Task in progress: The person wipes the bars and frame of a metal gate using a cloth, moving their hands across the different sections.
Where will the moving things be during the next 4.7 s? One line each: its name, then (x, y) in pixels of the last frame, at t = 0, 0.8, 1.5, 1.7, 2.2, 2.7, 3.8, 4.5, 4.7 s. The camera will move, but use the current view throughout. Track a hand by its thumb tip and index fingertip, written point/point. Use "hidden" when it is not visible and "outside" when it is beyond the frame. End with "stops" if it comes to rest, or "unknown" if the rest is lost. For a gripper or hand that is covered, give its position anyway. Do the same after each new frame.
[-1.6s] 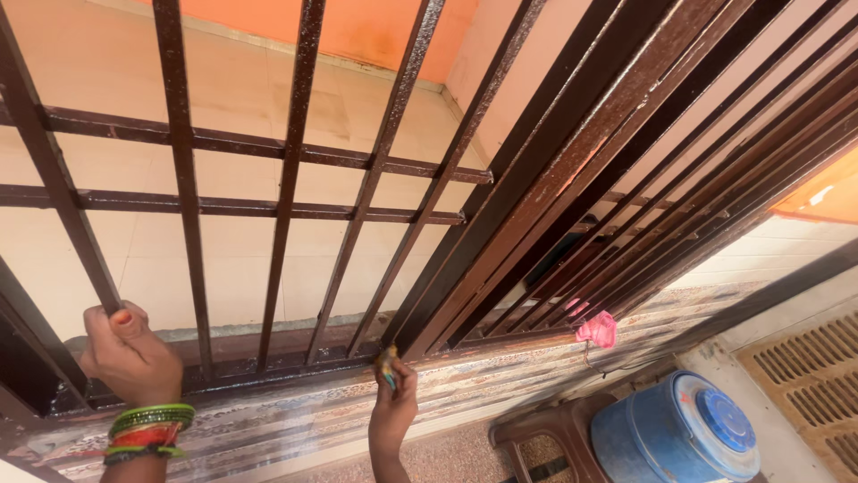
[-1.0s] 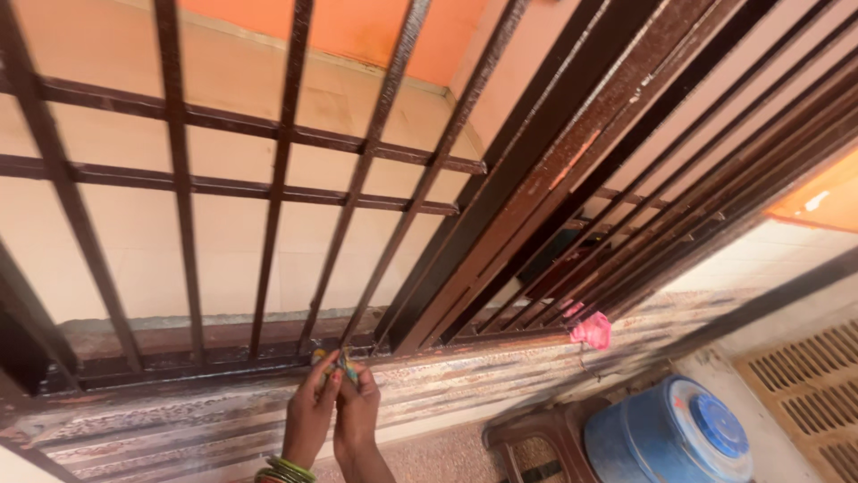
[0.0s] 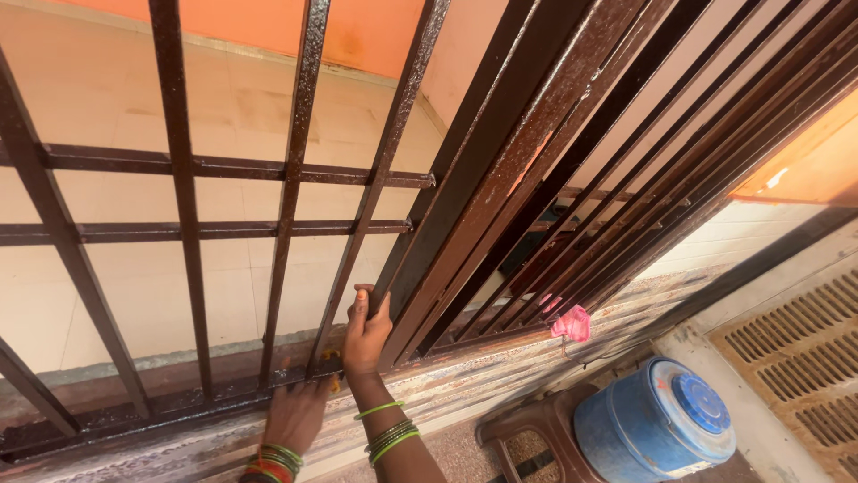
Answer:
yellow and teal patterned cloth: (330, 380) (333, 381) (308, 390) (301, 393) (285, 399) (144, 432) (267, 407) (164, 431) (252, 412)
left hand: (317, 395)/(331, 366) (338, 373)/(332, 357) (218, 415)/(206, 410) (285, 407)/(285, 397) (274, 405)/(279, 379) (156, 440)/(143, 420) (248, 416)/(259, 389) (155, 449)/(147, 421) (234, 425)/(235, 400)

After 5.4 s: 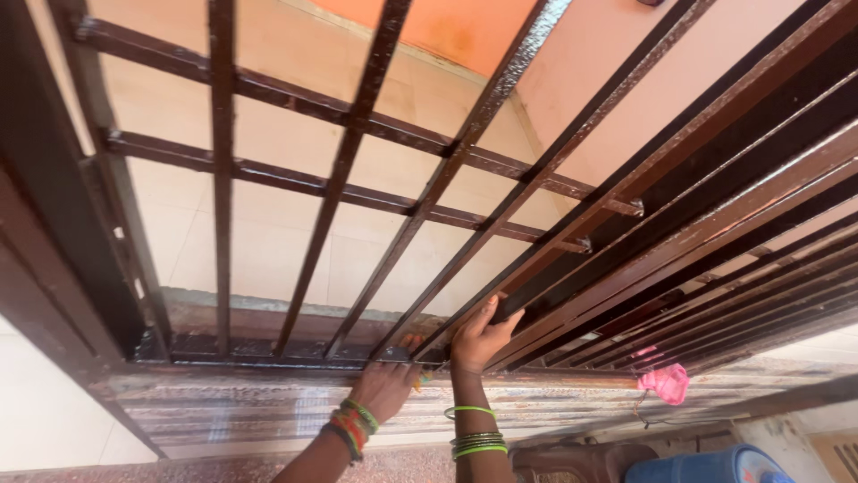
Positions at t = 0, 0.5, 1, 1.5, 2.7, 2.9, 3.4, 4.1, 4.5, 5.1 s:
yellow and teal patterned cloth: (420, 380) (289, 373) (189, 381) (155, 381) (139, 248) (144, 310) (52, 166) (145, 375) (111, 359) outside
left hand: (406, 376)/(416, 358) (267, 392)/(279, 357) (170, 400)/(180, 364) (134, 386)/(129, 373) (164, 256)/(96, 195) (147, 323)/(130, 262) (4, 159)/(17, 79) (126, 383)/(160, 329) (65, 316)/(150, 305) outside

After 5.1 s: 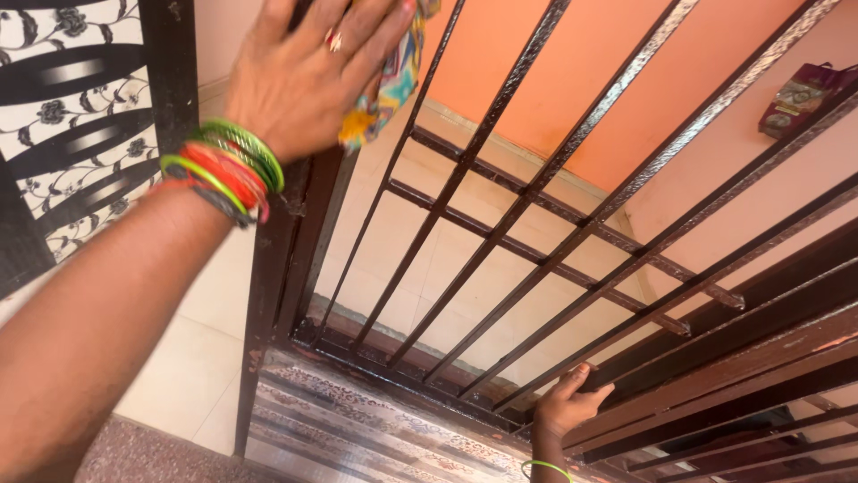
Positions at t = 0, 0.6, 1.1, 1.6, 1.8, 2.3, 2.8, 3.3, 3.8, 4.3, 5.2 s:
yellow and teal patterned cloth: (387, 83) (299, 202) (306, 99) (256, 310) (241, 346) (262, 334) (226, 316) (266, 371) (301, 258) (291, 283) (261, 270)
left hand: (367, 92)/(391, 16) (334, 215)/(299, 158) (368, 119)/(292, 34) (319, 290)/(250, 268) (300, 332)/(241, 304) (277, 322)/(287, 310) (269, 300)/(264, 299) (274, 344)/(258, 334) (282, 220)/(280, 214) (323, 272)/(311, 233) (336, 230)/(282, 197)

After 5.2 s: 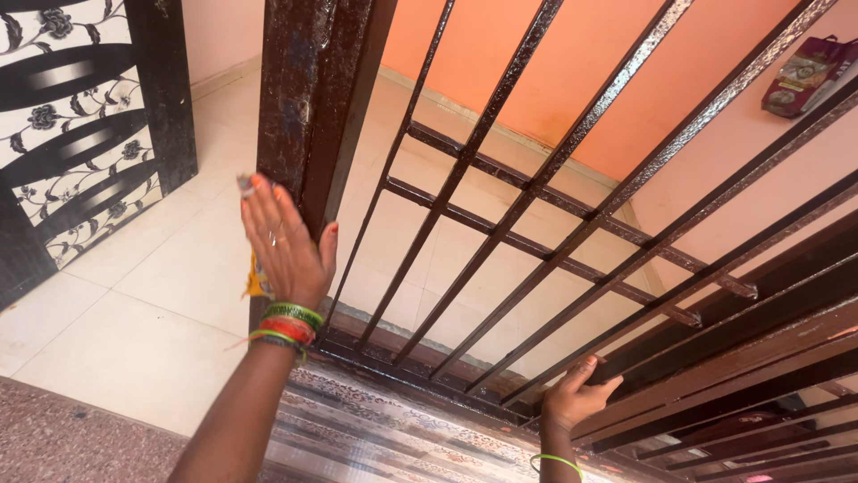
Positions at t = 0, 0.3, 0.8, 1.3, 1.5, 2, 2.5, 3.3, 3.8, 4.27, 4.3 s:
yellow and teal patterned cloth: (257, 262) (267, 322) (300, 334) (259, 243) (258, 202) (257, 238) (251, 300) (257, 251) (261, 216) (249, 197) (249, 203)
left hand: (333, 220)/(277, 186) (306, 271)/(248, 241) (234, 283)/(251, 269) (242, 123)/(255, 110) (267, 58)/(260, 37) (285, 127)/(260, 99) (249, 214)/(260, 210) (247, 299)/(248, 296) (317, 176)/(255, 158) (332, 191)/(300, 153) (330, 198)/(299, 163)
right hand: (593, 357)/(594, 360) (594, 357)/(597, 361) (598, 358)/(600, 362) (596, 357)/(603, 362) (596, 358)/(609, 360) (595, 362)/(612, 366) (596, 358)/(625, 370) (595, 353)/(596, 359) stops

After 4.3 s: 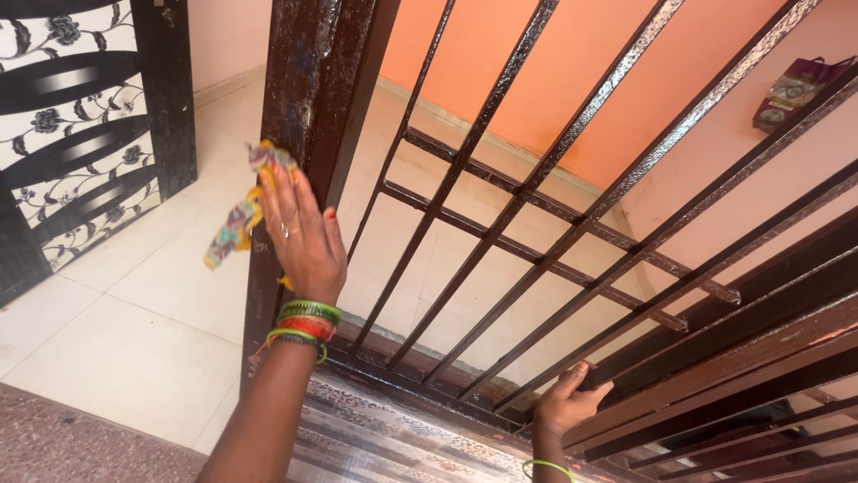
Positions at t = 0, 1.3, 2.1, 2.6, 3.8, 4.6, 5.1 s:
yellow and teal patterned cloth: (248, 208) (310, 106) (300, 227) (369, 40) hidden (318, 343) (335, 343)
left hand: (328, 205)/(299, 169) (317, 140)/(315, 126) (306, 241)/(306, 232) (352, 92)/(366, 84) (281, 360)/(301, 335) (322, 353)/(306, 303) (318, 333)/(319, 295)

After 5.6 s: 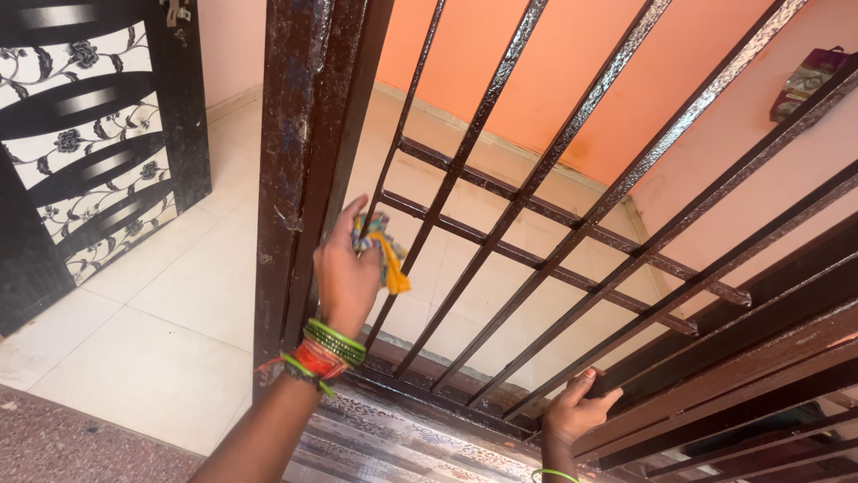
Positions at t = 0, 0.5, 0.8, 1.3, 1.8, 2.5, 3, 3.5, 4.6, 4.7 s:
yellow and teal patterned cloth: (382, 252) (380, 269) (345, 344) (339, 361) (371, 359) (430, 253) (404, 301) (374, 356) (331, 369) (335, 368)
left hand: (374, 242)/(361, 195) (365, 259)/(360, 226) (338, 338)/(332, 309) (317, 363)/(310, 364) (373, 360)/(356, 336) (423, 259)/(412, 224) (399, 302)/(396, 281) (367, 362)/(363, 336) (332, 375)/(322, 368) (334, 379)/(328, 365)

